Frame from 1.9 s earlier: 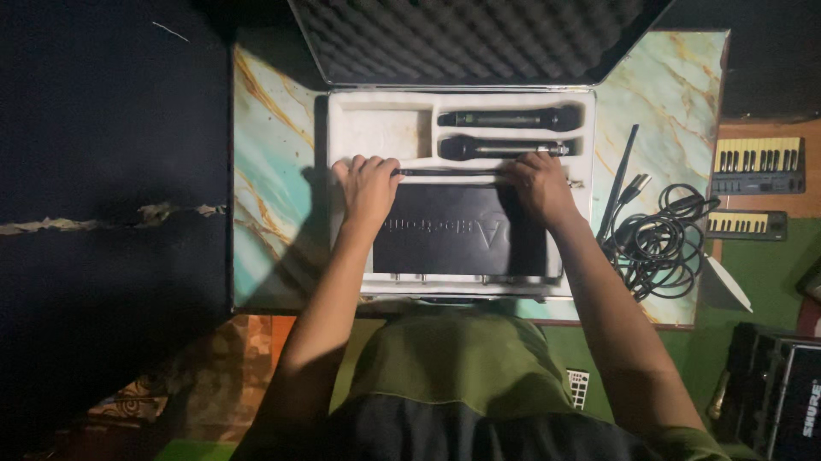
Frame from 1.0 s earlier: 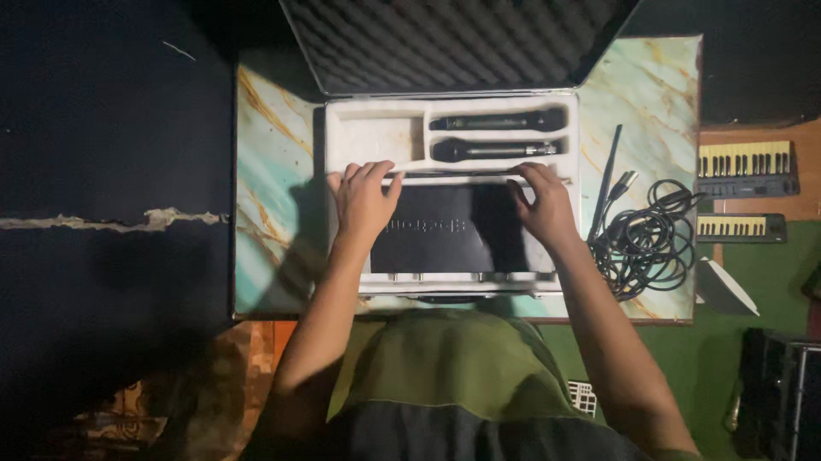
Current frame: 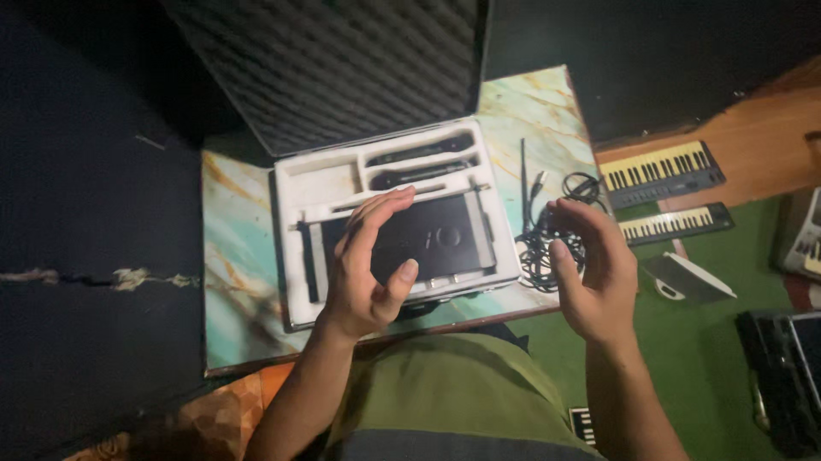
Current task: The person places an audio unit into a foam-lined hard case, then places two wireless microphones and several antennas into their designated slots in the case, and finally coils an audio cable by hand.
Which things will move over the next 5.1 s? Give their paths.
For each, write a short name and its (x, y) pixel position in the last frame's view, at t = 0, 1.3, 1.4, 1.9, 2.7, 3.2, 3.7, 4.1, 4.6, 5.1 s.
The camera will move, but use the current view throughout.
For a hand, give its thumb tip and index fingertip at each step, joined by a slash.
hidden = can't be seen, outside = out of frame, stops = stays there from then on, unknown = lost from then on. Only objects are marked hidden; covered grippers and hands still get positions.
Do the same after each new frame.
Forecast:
black rod antenna: (525, 187) (525, 187) (525, 187) (532, 186) (533, 175) (575, 138) (510, 175) (535, 200) (513, 213) (421, 216)
left hand: (413, 261)/(403, 200) (643, 182)/(632, 142) (619, 175)/(610, 150) (566, 200)/(554, 195) (553, 195)/(547, 196) (619, 172)/(608, 170) (583, 186)/(578, 176) (509, 196)/(506, 191) (465, 214)/(466, 210) (362, 225)/(358, 216)
right hand: (553, 244)/(566, 205) (724, 179)/(725, 154) (695, 169)/(692, 154) (557, 168)/(562, 171) (546, 161)/(553, 165) (615, 137)/(615, 139) (625, 209)/(614, 203) (658, 203)/(652, 189) (619, 213)/(620, 196) (494, 204)/(491, 190)

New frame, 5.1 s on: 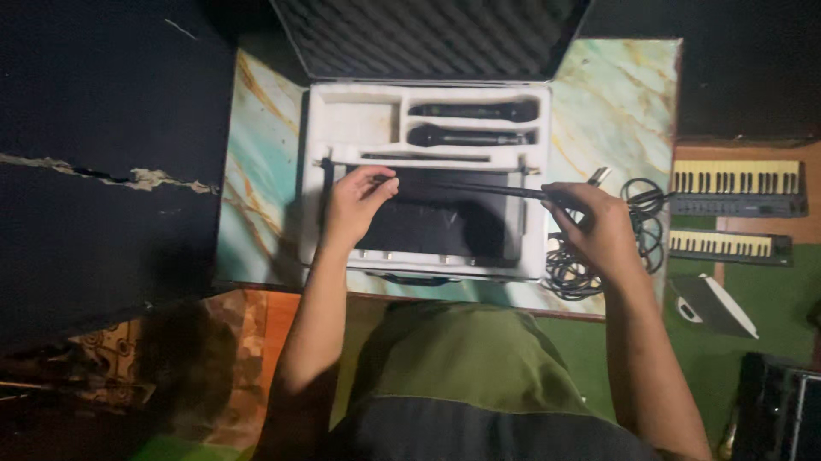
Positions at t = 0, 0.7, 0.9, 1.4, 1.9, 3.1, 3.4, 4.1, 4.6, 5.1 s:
black rod antenna: (462, 187) (426, 151) (424, 154) (424, 156) (424, 155) (457, 151) stops
left hand: (395, 184)/(393, 173) (368, 150)/(364, 149) (369, 150)/(365, 148) (368, 153)/(367, 154) (365, 156)/(362, 151) (386, 271)/(394, 207) (456, 281)/(473, 218) outside/(805, 437) outside outside/(762, 433)
right hand: (547, 206)/(549, 189) (486, 158)/(489, 152) (484, 163)/(485, 153) (485, 162)/(480, 151) (481, 163)/(478, 155) (542, 276)/(569, 226) (596, 311)/(632, 268) outside outside outside

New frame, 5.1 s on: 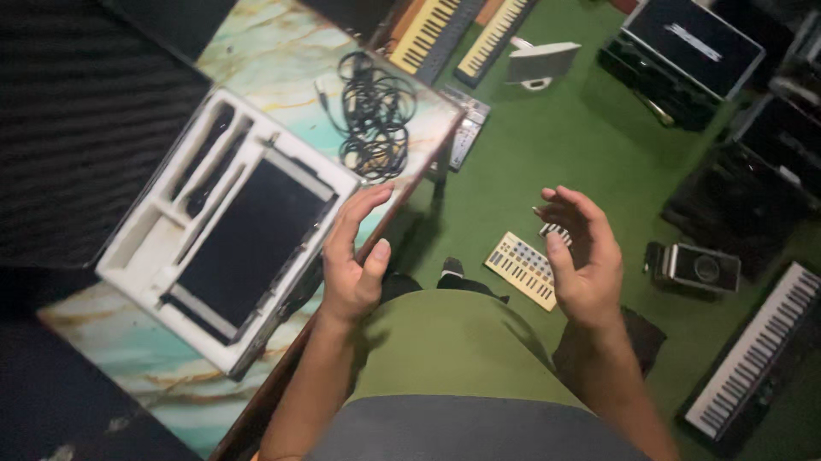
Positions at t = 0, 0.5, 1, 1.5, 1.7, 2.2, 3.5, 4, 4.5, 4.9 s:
black audio cable: (375, 118) (375, 118) (375, 118) (375, 118) (383, 125) (387, 128) (329, 112) (333, 103) (336, 115) (335, 118)
left hand: (387, 242)/(383, 193) (231, 313)/(223, 271) (272, 239)/(271, 221) (387, 161)/(379, 163) (403, 160)/(391, 160) (403, 162)/(396, 164) (303, 132)/(298, 125) (311, 132)/(293, 101) (283, 116)/(277, 102) (265, 114)/(258, 100)
right hand: (551, 237)/(564, 192) (404, 257)/(402, 215) (400, 205)/(399, 184) (424, 138)/(426, 129) (415, 139)/(420, 127) (415, 138)/(417, 136) (316, 82)/(297, 68) (296, 80)/(282, 69) (328, 81)/(318, 59) (362, 97)/(355, 95)

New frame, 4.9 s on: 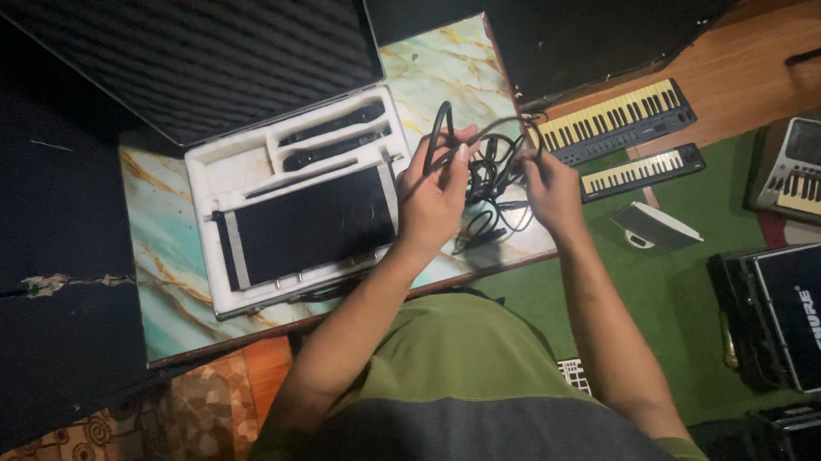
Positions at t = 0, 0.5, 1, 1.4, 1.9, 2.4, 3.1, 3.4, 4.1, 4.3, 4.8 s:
black audio cable: (485, 160) (493, 150) (495, 154) (467, 141) (411, 129) (399, 141) (430, 135) (436, 131) (415, 126) (417, 130) (450, 155)
left hand: (464, 151)/(466, 134) (471, 156)/(473, 134) (469, 152)/(483, 125) (441, 134)/(450, 108) (376, 127)/(380, 96) (359, 141)/(360, 118) (424, 157)/(420, 137) (434, 171)/(430, 137) (386, 146)/(398, 136) (380, 142)/(396, 134) (419, 164)/(435, 156)
right hand: (525, 164)/(519, 156) (524, 157)/(510, 146) (488, 163)/(496, 142) (455, 216)/(473, 172) (500, 178)/(494, 161) (519, 153)/(504, 138) (515, 142)/(492, 132) (490, 131)/(470, 116) (475, 192)/(475, 161) (466, 203)/(464, 172) (489, 171)/(479, 162)

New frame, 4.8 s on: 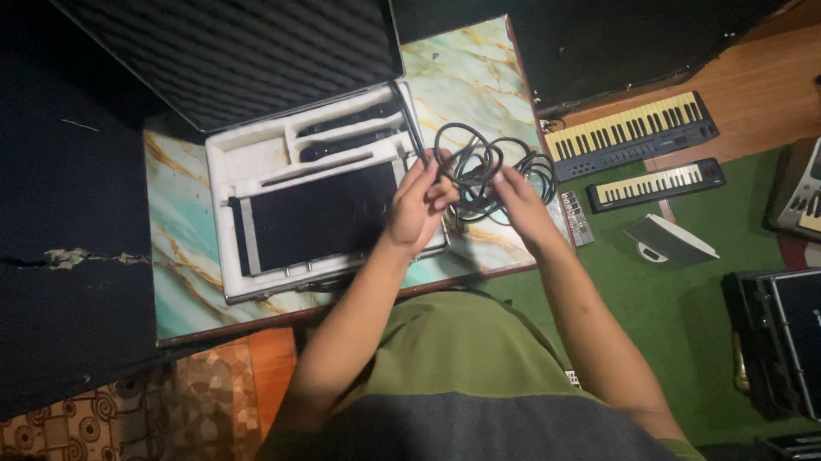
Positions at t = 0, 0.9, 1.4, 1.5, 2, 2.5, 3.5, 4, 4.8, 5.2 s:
black audio cable: (462, 159) (486, 162) (525, 148) (519, 143) (487, 108) (452, 97) (440, 113) (455, 136) (397, 87) (389, 92)
left hand: (432, 162)/(448, 156) (454, 168)/(464, 157) (447, 163)/(437, 171) (466, 154)/(454, 125) (446, 90)/(468, 85) (391, 88)/(407, 78) (376, 133)/(403, 131) (396, 143)/(395, 109) (422, 192)/(410, 134) (433, 201)/(445, 194)
right hand: (500, 175)/(491, 166) (515, 167)/(505, 152) (560, 126)/(545, 120) (550, 117)/(534, 116) (507, 123)/(504, 99) (478, 144)/(461, 144) (500, 127)/(490, 140) (510, 134)/(489, 132) (455, 128)/(445, 122) (430, 130)/(428, 116)

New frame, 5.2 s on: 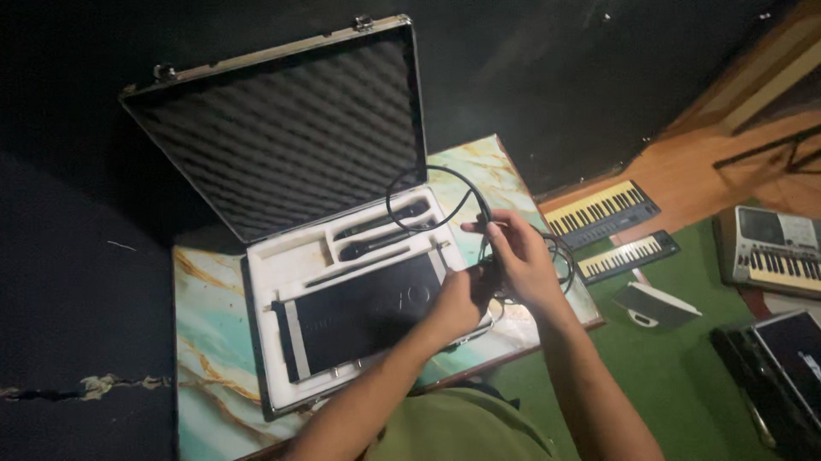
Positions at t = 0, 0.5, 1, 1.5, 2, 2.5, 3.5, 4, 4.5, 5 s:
black audio cable: (446, 207) (473, 248) (496, 241) (558, 243) (554, 225) (548, 225) (546, 221) (546, 235) (523, 243) (517, 240)
left hand: (493, 284)/(501, 277) (464, 230)/(474, 232) (462, 219)/(478, 222) (491, 231)/(510, 240) (491, 238)/(510, 245) (568, 288)/(554, 263) (555, 252)/(546, 231) (537, 250)/(545, 260) (494, 243)/(507, 248) (490, 244)/(500, 245)
right hand: (489, 228)/(482, 219) (495, 298)/(496, 284) (531, 273)/(525, 263) (611, 220)/(594, 211) (608, 197)/(588, 195) (577, 197)/(559, 200) (565, 215)/(549, 220) (576, 243)/(554, 213) (549, 244)/(536, 241) (541, 252)/(536, 240)

